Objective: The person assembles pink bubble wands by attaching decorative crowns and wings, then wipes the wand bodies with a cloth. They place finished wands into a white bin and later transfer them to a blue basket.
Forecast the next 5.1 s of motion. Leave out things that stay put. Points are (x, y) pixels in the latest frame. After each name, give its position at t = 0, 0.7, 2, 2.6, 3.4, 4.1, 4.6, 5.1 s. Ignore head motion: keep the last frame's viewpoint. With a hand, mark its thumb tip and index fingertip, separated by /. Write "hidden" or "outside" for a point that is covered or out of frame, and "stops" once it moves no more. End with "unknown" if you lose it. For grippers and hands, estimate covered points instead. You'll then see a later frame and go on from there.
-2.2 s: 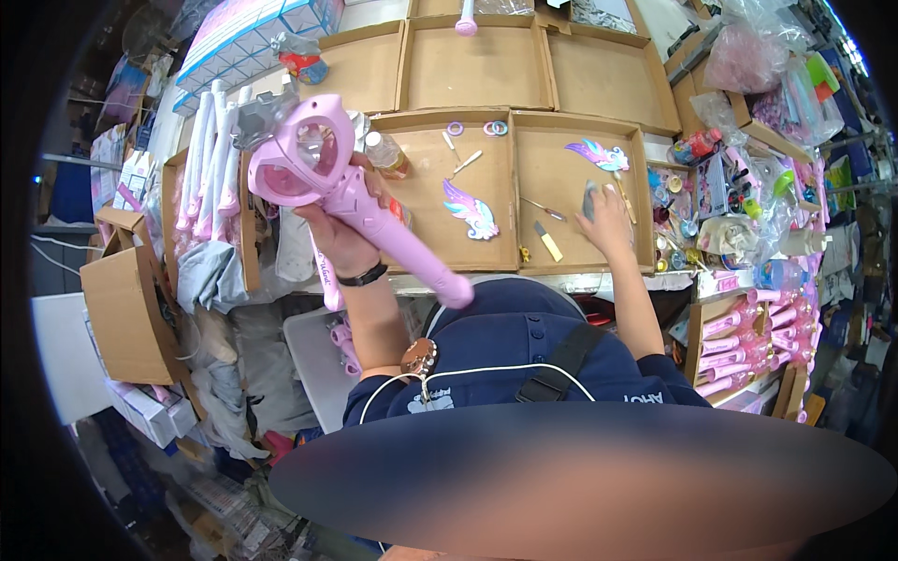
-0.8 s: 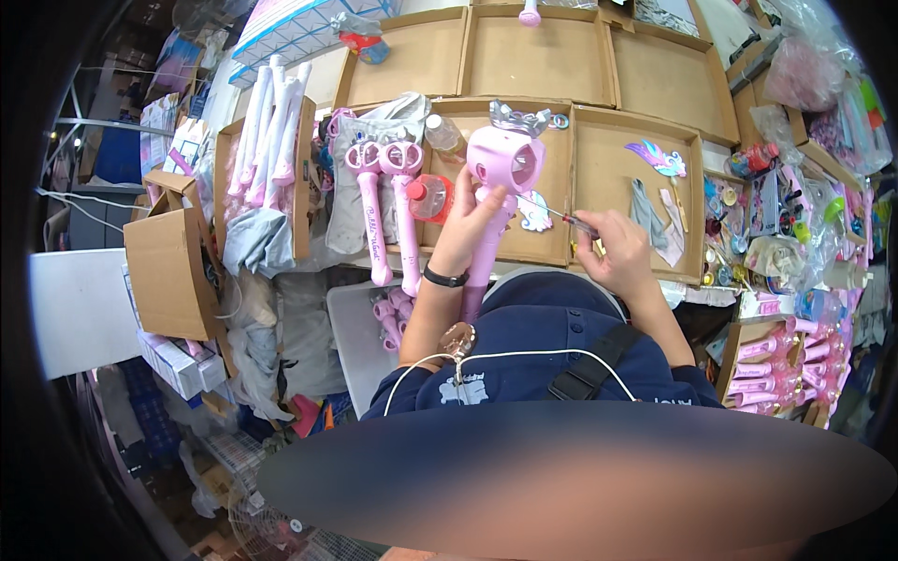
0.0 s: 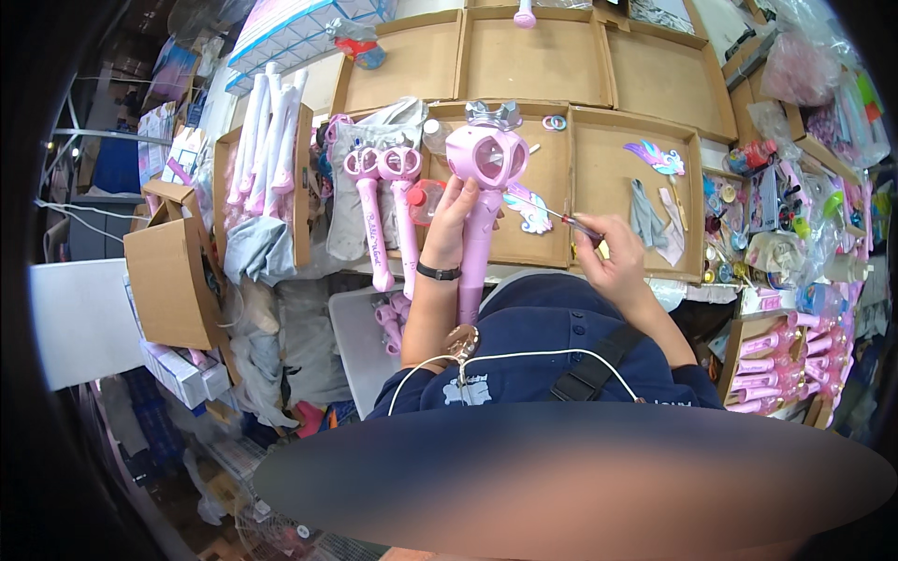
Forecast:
pink bubble wand with silver crown: (481, 208) (488, 206) (426, 235) (427, 235) (492, 212) (495, 207) (499, 198) (505, 209)
purple and blue decorative wing: (528, 209) (528, 209) (528, 209) (494, 184) (661, 217) (655, 205) (671, 204) (670, 203)
small screwdriver: (564, 217) (559, 216) (555, 182) stops
left hand: (475, 181)/(486, 169) (502, 195)/(481, 163) (368, 229)/(436, 188) (373, 208)/(448, 196) (473, 190)/(494, 181) (462, 181)/(511, 197) (456, 169)/(481, 159) (489, 184)/(517, 190)
right hand: (579, 234)/(581, 219) (575, 233)/(579, 219) (551, 235)/(555, 214) (522, 205)/(525, 214) (539, 194)/(525, 220) (538, 195)/(530, 206) (565, 196)/(544, 205) (556, 201)/(545, 210)

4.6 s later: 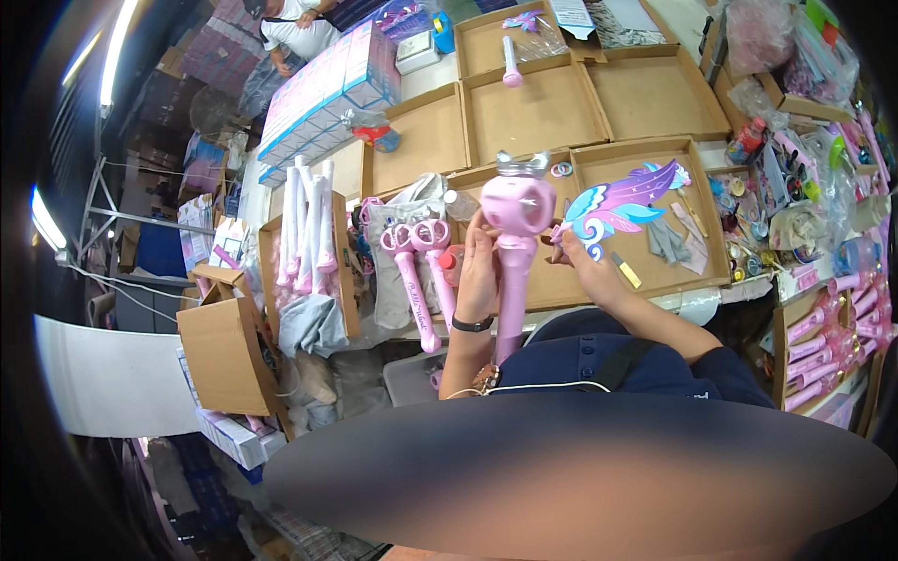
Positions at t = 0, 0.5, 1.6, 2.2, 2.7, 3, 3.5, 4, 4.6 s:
pink bubble wand with silver crown: (516, 248) (524, 256) (526, 249) (528, 249) (527, 246) (499, 247) (462, 214) (499, 210) (540, 180)
purple and blue decorative wing: (615, 208) (619, 209) (615, 209) (613, 207) (606, 211) (607, 197) (644, 221) stops
left hand: (473, 230)/(495, 217) (503, 237)/(531, 238) (535, 251)/(525, 237) (537, 248)/(528, 239) (534, 246)/(526, 240) (498, 233)/(501, 232) (416, 194)/(444, 177) (525, 218)/(523, 191) (449, 218)/(467, 208)
right hand: (570, 233)/(555, 245) (563, 239)/(556, 250) (561, 236)/(555, 253) (564, 236)/(556, 255) (556, 228)/(548, 251) (583, 234)/(586, 253) (563, 286)/(550, 264) (566, 302)/(564, 274) (592, 272)/(588, 254)

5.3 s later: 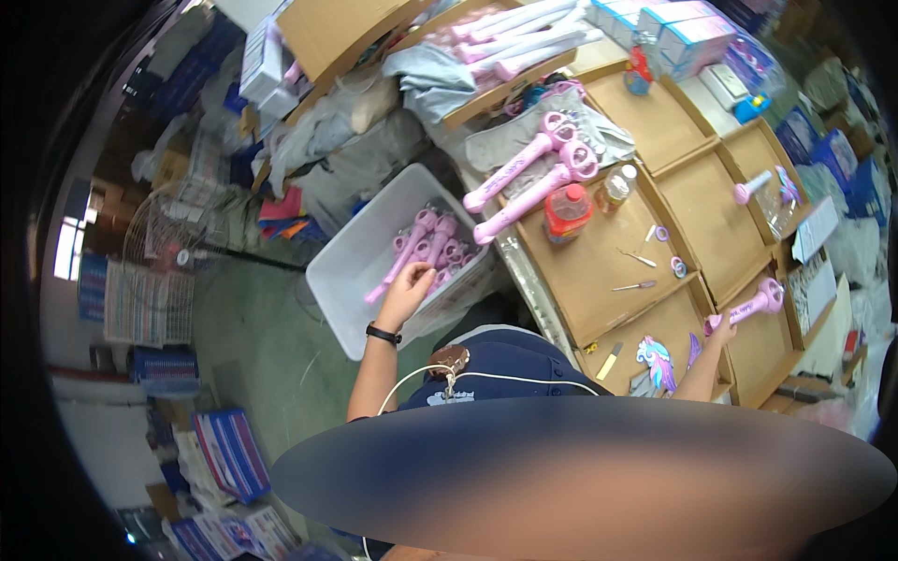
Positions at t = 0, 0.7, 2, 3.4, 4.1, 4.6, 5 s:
left hand: (433, 273)/(433, 267) (475, 337)/(468, 329) (249, 468)/(256, 469) (273, 524)/(266, 511) (219, 498)/(222, 491) (168, 401)/(168, 394) (159, 317)/(161, 314)
right hand: (727, 306)/(723, 313) (600, 403)/(599, 400) (464, 378)/(468, 374) (364, 356)/(368, 353) (339, 372)/(345, 369) (280, 342)/(285, 340) (270, 341)/(275, 342)

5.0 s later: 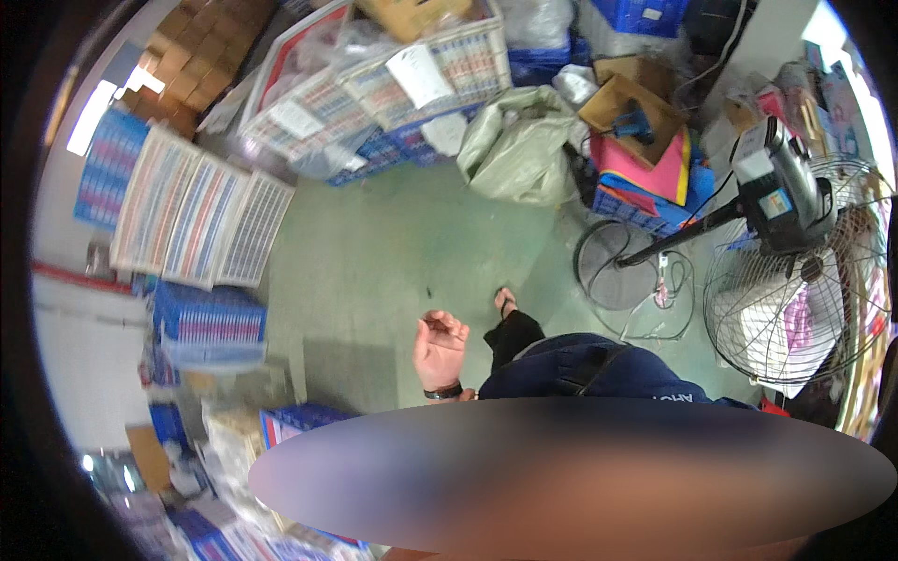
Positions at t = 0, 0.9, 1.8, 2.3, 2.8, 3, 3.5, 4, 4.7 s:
blue plastic basket: (641, 11) (641, 11) (639, 1) (643, 20) (649, 29) (639, 31) (650, 36) (615, 89) (548, 223)
clear plastic liner bag: hidden outside outside outside (648, 9) (643, 13) (652, 28) (620, 72) (542, 214)
yellow paper sheet: hidden hidden outside (651, 16) (652, 24) (651, 32) (662, 40) (632, 93) (557, 238)
left hand: (417, 323)/(437, 316) (494, 31)/(482, 23) (484, 33)/(480, 32) (525, 21)/(520, 13) outside outside outside (508, 48)/(503, 44) (492, 121)/(489, 112)
right hand: (640, 372)/(640, 372) (633, 68)/(631, 76) (644, 5)/(644, 10) (674, 47)/(673, 51) (674, 65)/(671, 66) (675, 77)/(674, 79) (686, 81)/(690, 77) (666, 142)/(673, 133) (535, 337)/(556, 331)

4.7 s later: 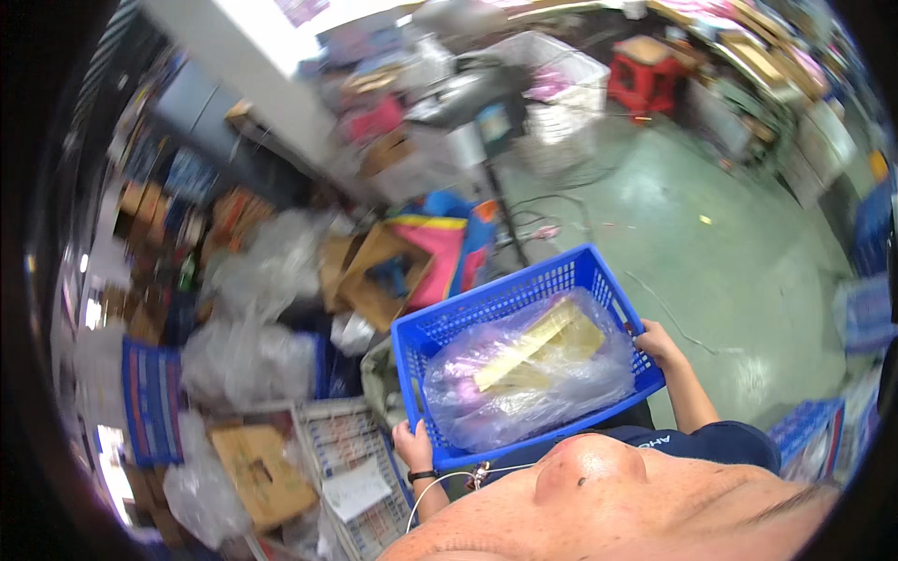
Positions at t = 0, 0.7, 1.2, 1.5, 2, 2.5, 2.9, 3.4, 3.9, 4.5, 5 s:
blue plastic basket: (525, 359) (774, 244) (754, 119) (721, 69) (669, 24) (652, 24) stops
clear plastic liner bag: (528, 369) (780, 241) (751, 104) (723, 54) (672, 7) (649, 10) (648, 8) (658, 9) (652, 11) outside (643, 2)
yellow paper sheet: (540, 348) (783, 252) (765, 127) (730, 73) (676, 21) (658, 22) stops
left hand: (421, 422)/(410, 424) (697, 207)/(689, 202) (689, 83)/(684, 80) (660, 45)/(654, 43) (614, 13)/(609, 12) (605, 9)/(601, 8) (612, 13)/(607, 8) (626, 26)/(627, 28) (625, 14)/(627, 17) (626, 2)/(631, 3) (613, 26)/(608, 26)
right hand: (637, 346)/(625, 329) (816, 336)/(817, 320) (808, 214)/(809, 207) (780, 135)/(779, 131) (725, 59)/(721, 57) (697, 55)/(700, 57) (684, 45)/(692, 42) (704, 31)/(704, 35) (645, 33)/(647, 38) (663, 14)/(665, 19) (639, 13)/(641, 11)

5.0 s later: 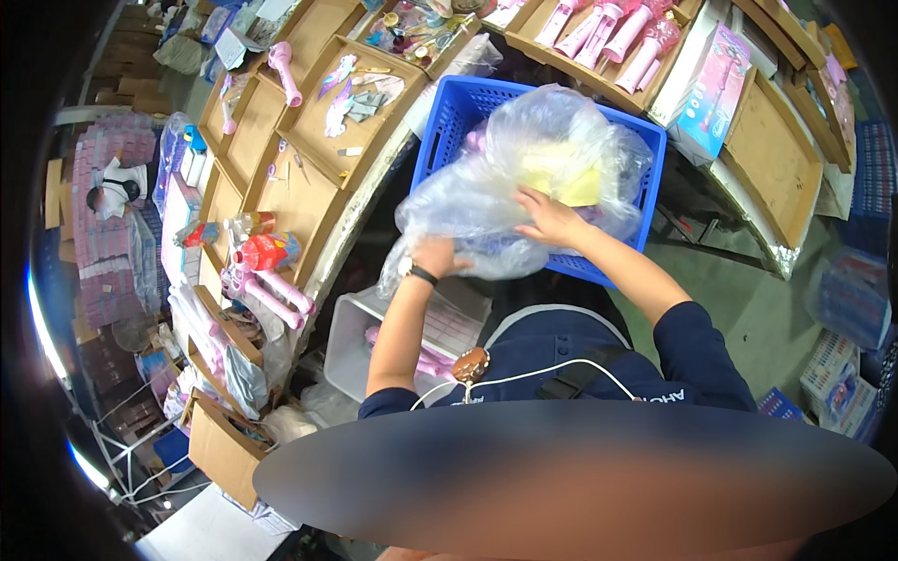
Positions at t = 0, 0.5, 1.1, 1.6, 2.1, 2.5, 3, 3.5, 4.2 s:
clear plastic liner bag: (516, 189) (512, 208) (531, 210) (536, 196) (535, 185) (526, 197) (529, 181) (527, 187) (519, 186)
yellow paper sheet: (557, 174) (557, 174) (557, 174) (557, 174) (557, 174) (557, 174) (557, 174) (548, 177) (547, 191)
left hand: (469, 268)/(454, 242) (417, 232)/(412, 237) (411, 224)/(418, 222) (476, 233)/(474, 213) (466, 88)/(458, 67) (438, 82)/(451, 85) (437, 111)/(446, 119) (424, 85)/(412, 92) (425, 224)/(414, 217)
right hand: (517, 227)/(515, 197) (556, 249)/(566, 253) (615, 303)/(627, 313) (607, 201)/(627, 168) (680, 162)/(679, 163) (650, 207)/(638, 212) (662, 161)/(674, 152) (580, 150)/(582, 137) (439, 82)/(455, 91)

